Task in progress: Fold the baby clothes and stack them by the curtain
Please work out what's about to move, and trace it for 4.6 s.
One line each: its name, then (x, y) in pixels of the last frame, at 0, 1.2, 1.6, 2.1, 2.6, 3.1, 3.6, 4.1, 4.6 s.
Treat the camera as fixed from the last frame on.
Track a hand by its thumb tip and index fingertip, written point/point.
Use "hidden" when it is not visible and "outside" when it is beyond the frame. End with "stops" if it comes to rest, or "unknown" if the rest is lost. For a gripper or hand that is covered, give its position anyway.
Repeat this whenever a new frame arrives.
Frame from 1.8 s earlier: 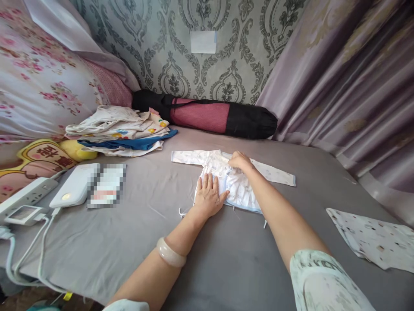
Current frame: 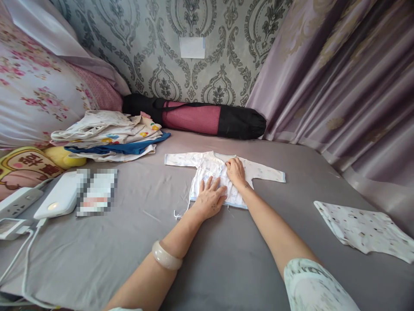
left hand: (225, 197)/(227, 189) (199, 170)/(203, 172) (190, 179)/(187, 184) (196, 206)/(186, 200) (170, 178)/(171, 180) (220, 173)/(219, 166) (197, 193)/(188, 197) (197, 190)/(192, 190) (193, 191)/(192, 193)
right hand: (228, 163)/(227, 164) (224, 172)/(228, 164) (220, 194)/(221, 182) (216, 228)/(217, 208) (243, 235)/(233, 231) (247, 234)/(237, 229) (256, 202)/(260, 211) (253, 203)/(256, 206) (256, 205)/(255, 206)

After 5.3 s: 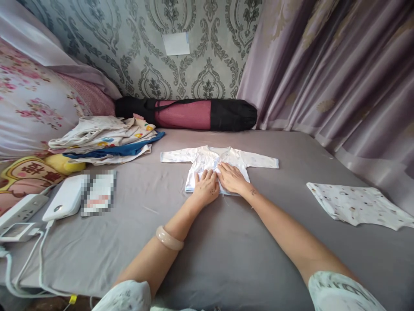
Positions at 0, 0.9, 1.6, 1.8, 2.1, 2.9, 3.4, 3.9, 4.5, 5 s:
left hand: (217, 184)/(219, 175) (220, 184)/(219, 176) (221, 184)/(219, 176) (220, 184)/(219, 176) (221, 184)/(219, 176) (211, 176)/(202, 169) (212, 179)/(202, 170) (220, 181)/(215, 171) (213, 177)/(210, 169) (209, 178)/(207, 170)
right hand: (219, 173)/(217, 166) (223, 157)/(220, 157) (222, 158)/(220, 157) (219, 157)/(218, 156) (219, 155)/(217, 154) (206, 158)/(207, 154) (198, 153)/(202, 147) (223, 151)/(229, 147) (221, 160)/(224, 152) (213, 175)/(215, 165)

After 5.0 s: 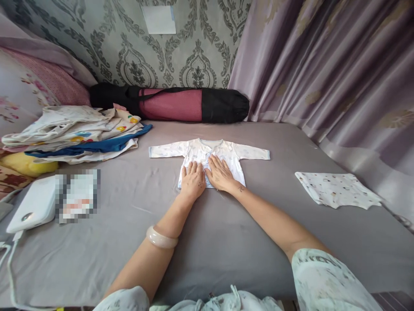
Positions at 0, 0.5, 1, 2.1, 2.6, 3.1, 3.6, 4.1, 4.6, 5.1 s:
left hand: (203, 172)/(201, 164) (207, 174)/(197, 164) (216, 179)/(213, 168) (216, 178)/(213, 171) (224, 155)/(224, 155) (237, 156)/(235, 148) (240, 158)/(234, 145) (240, 159)/(235, 142) (215, 153)/(214, 145) (210, 155)/(209, 142)
right hand: (206, 169)/(209, 158) (222, 170)/(225, 160) (229, 166)/(236, 157) (267, 152)/(268, 151) (267, 152)/(271, 152) (264, 153)/(265, 151) (264, 137)/(263, 137) (246, 134)/(243, 133) (235, 139)/(233, 139) (234, 139)/(229, 135)

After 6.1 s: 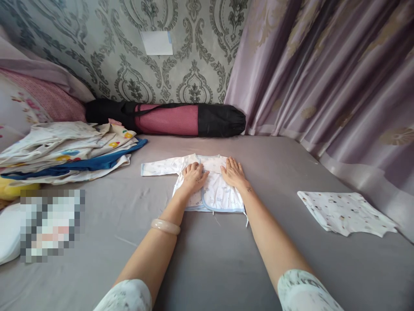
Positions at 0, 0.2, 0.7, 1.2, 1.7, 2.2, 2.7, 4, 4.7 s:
left hand: (207, 172)/(204, 167) (204, 169)/(199, 164) (186, 165)/(184, 162) (186, 166)/(184, 162) (170, 162)/(169, 159) (145, 165)/(140, 165) (145, 165)/(143, 166) (146, 151)/(146, 154) (170, 139)/(171, 146)
right hand: (223, 167)/(228, 159) (219, 164)/(224, 156) (216, 165)/(221, 158) (199, 169)/(202, 161) (194, 166)/(200, 159) (190, 168)/(195, 162) (195, 154)/(197, 155) (178, 168)/(184, 158) (176, 168)/(179, 160)

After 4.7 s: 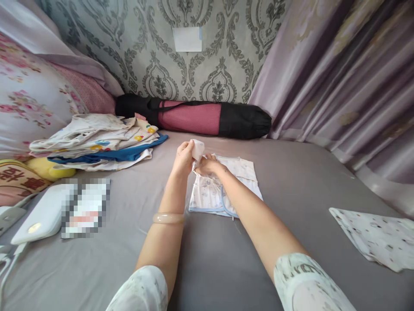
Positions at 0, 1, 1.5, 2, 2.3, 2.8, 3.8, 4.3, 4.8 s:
left hand: (195, 138)/(194, 145) (199, 151)/(201, 148) (209, 168)/(210, 158) (218, 165)/(220, 157) (220, 169)/(217, 161) (220, 166)/(218, 158) (217, 167)/(210, 159) (224, 171)/(219, 161) (220, 166)/(219, 162)
right hand: (195, 168)/(198, 159) (227, 165)/(225, 161) (238, 167)/(237, 165) (225, 168)/(223, 157) (223, 172)/(220, 162) (227, 167)/(228, 159) (238, 167)/(247, 163) (228, 170)/(226, 162) (226, 168)/(225, 161)

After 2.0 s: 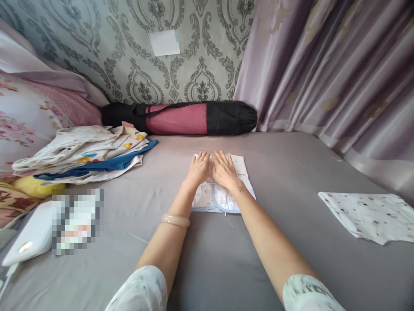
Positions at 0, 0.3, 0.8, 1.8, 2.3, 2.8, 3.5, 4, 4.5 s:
left hand: (208, 163)/(209, 155) (210, 167)/(208, 160) (210, 164)/(208, 156) (207, 165)/(201, 159) (214, 168)/(209, 160) (210, 164)/(209, 160) (190, 160)/(194, 157) (189, 157)/(192, 152) (203, 170)/(209, 163)
right hand: (214, 165)/(212, 155) (213, 169)/(211, 160) (217, 165)/(218, 156) (228, 163)/(237, 158) (218, 166)/(216, 159) (216, 165)/(215, 159) (202, 164)/(203, 156) (190, 172)/(191, 160) (225, 175)/(224, 163)

